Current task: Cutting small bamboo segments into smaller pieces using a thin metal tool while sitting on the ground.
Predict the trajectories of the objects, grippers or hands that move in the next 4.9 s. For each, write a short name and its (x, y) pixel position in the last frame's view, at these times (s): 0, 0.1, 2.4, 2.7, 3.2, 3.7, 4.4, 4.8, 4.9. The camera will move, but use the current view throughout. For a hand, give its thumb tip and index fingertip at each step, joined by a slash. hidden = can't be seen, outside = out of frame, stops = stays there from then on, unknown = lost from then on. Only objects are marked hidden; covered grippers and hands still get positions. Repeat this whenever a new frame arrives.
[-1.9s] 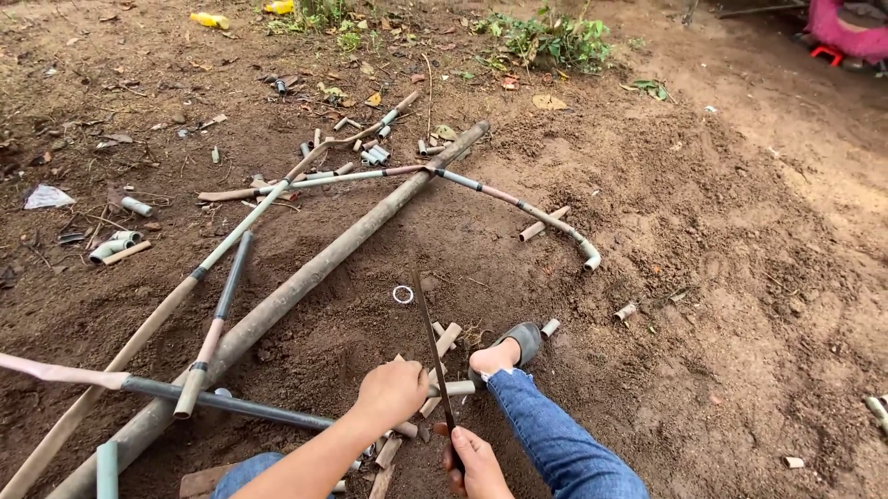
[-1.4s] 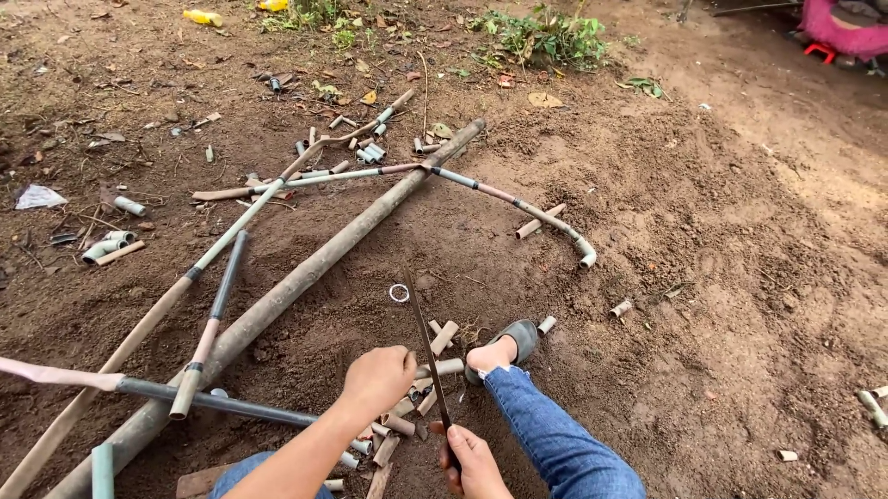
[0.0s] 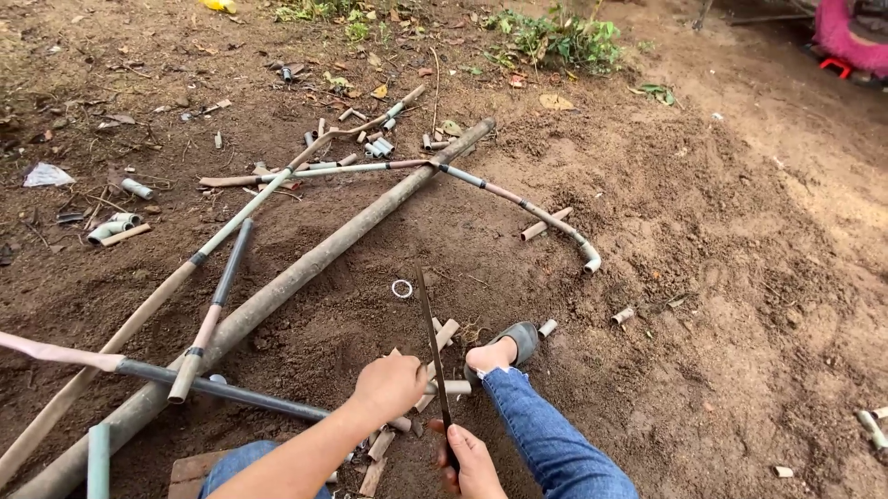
thin metal saw blade with dark handle: (437, 363) (439, 364) (441, 356) (427, 391) (413, 374) (404, 371) (418, 361) (427, 365) (432, 367)
short grey-brown tube segment: (444, 387) (446, 375) (404, 282) (392, 280) (391, 284) (388, 288) (406, 312) (419, 311) (427, 318)
left hand: (419, 368)/(408, 388) (419, 356)/(407, 380) (374, 305)/(373, 333) (366, 284)/(367, 320) (361, 283)/(365, 318) (357, 284)/(354, 319) (373, 310)/(368, 339) (391, 309)/(385, 339) (400, 315)/(388, 340)
right hand: (454, 427)/(433, 426) (455, 427)/(434, 426) outside (452, 464)/(436, 446) (445, 456)/(441, 420) (441, 461)/(436, 426) (451, 450)/(446, 418) stops

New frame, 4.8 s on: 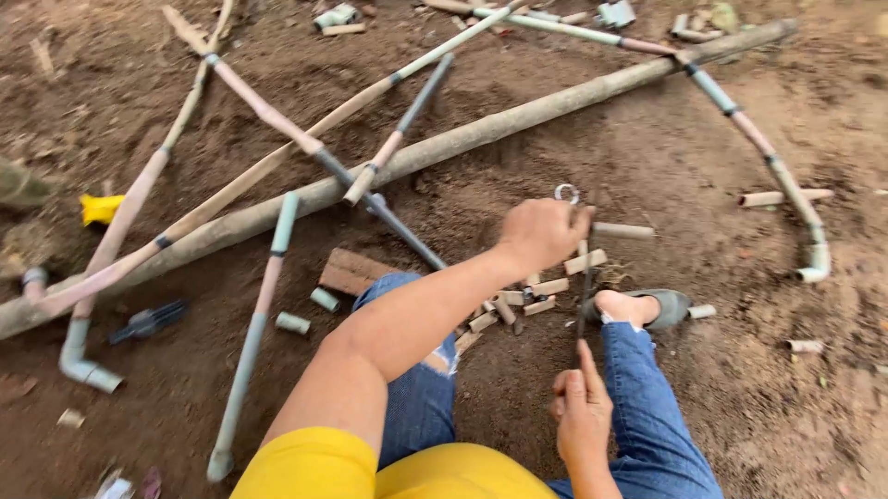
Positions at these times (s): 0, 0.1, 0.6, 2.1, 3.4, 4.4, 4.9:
short grey-brown tube segment: (619, 230) (623, 241) (606, 253) (599, 298) (603, 286) stops
left hand: (590, 212)/(561, 238) (595, 223)/(563, 241) (580, 229)/(548, 249) (572, 291)/(551, 284) stops
right hand: (572, 375)/(581, 344) (571, 375)/(581, 344) (566, 364)/(571, 334) (575, 364)/(579, 336) (576, 363)/(576, 337) (579, 362)/(579, 337) (583, 360)/(582, 335)

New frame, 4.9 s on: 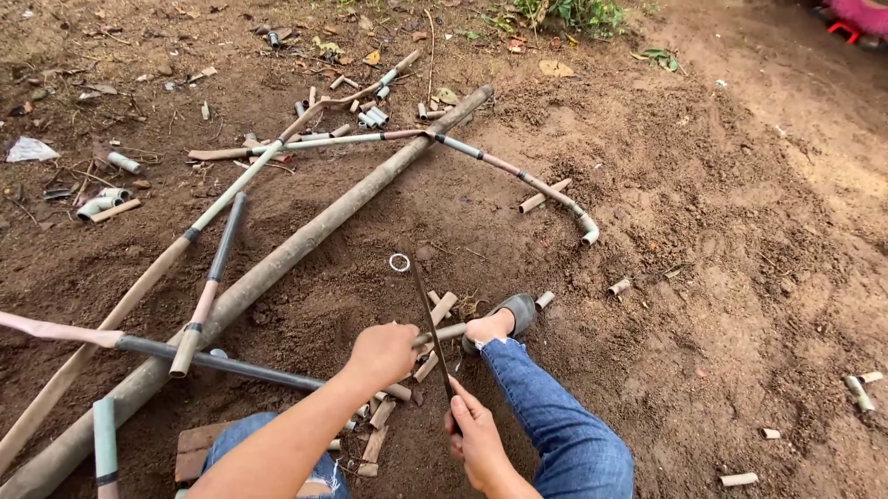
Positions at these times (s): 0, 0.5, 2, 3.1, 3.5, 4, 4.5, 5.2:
thin metal saw blade with dark handle: (434, 337) (436, 340) (436, 343) (430, 344) (433, 342) (433, 338) (406, 293) (417, 304)
short grey-brown tube segment: (441, 334) (447, 348) (446, 349) (436, 340) (441, 345) (446, 338) (418, 296) (433, 309)
left hand: (419, 349)/(404, 352) (424, 355)/(408, 359) (423, 363)/(408, 365) (416, 358)/(402, 361) (416, 360)/(403, 361) (422, 337)/(401, 357) (390, 297)/(380, 331) (407, 330)/(402, 343)
right hand: (454, 401)/(447, 380) (456, 401)/(448, 381) (457, 406)/(449, 385) (454, 405)/(445, 385) (455, 405)/(446, 384) (455, 397)/(446, 378) (433, 371)/(433, 326) (445, 388)/(442, 337)

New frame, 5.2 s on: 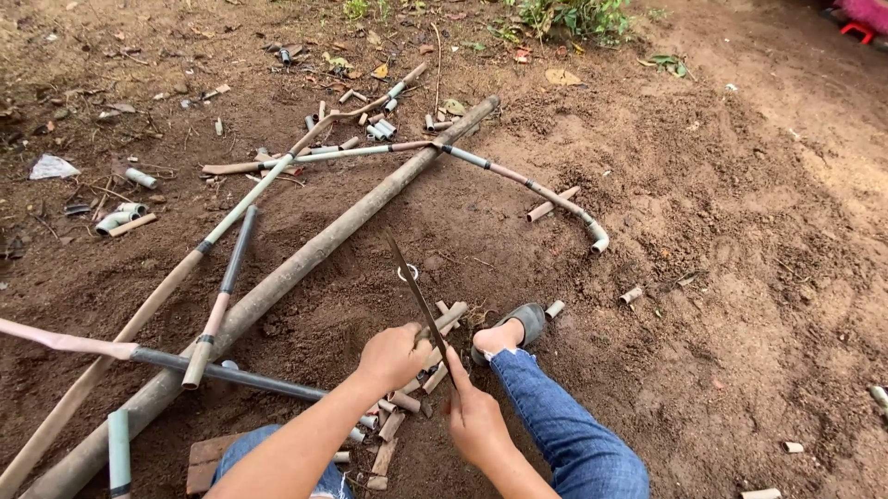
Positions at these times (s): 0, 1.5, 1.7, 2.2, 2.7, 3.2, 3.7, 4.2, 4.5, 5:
thin metal saw blade with dark handle: (427, 316) (440, 338) stops
short grey-brown tube segment: (443, 320) (458, 358) (451, 347) (452, 350) (450, 349) (465, 369) (455, 354) stops
left hand: (417, 342)/(412, 355) (428, 374)/(422, 377) (427, 366)/(418, 368) (429, 370)/(415, 376) (429, 370)/(417, 375) (434, 378)/(421, 384) (430, 370)/(416, 372) stops
right hand: (456, 400)/(452, 348) (462, 415)/(457, 368) (460, 416)/(456, 369) (463, 418)/(459, 369) stops

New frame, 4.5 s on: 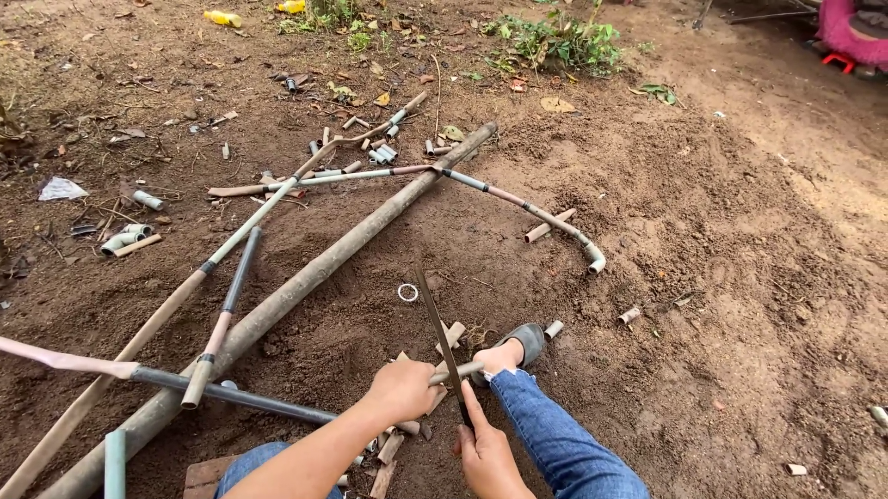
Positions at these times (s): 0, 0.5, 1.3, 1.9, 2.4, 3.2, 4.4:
short grey-brown tube segment: (457, 371) (453, 371) (467, 402) (466, 398) (466, 391) (460, 380) (456, 374)
left hand: (435, 387)/(422, 393) (433, 390)/(419, 395) (442, 408)/(425, 416) (446, 401)/(427, 417) (446, 395)/(424, 414) (444, 389)/(429, 401) (439, 379)/(426, 393)

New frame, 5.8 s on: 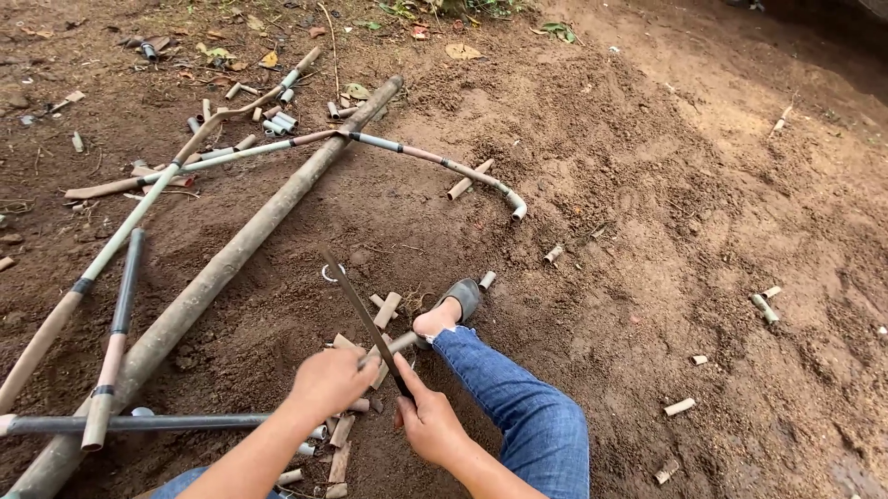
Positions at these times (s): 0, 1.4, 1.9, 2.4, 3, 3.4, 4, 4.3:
short grey-brown tube segment: (393, 347) (366, 317) (359, 320) (361, 321) (382, 338) (367, 308) (385, 335) (392, 341)
left hand: (372, 359)/(366, 372) (353, 329)/(342, 355) (343, 332)/(331, 353) (345, 333)/(334, 355) (363, 346)/(344, 360) (356, 326)/(338, 344) (363, 351)/(347, 368) (367, 350)/(351, 369)

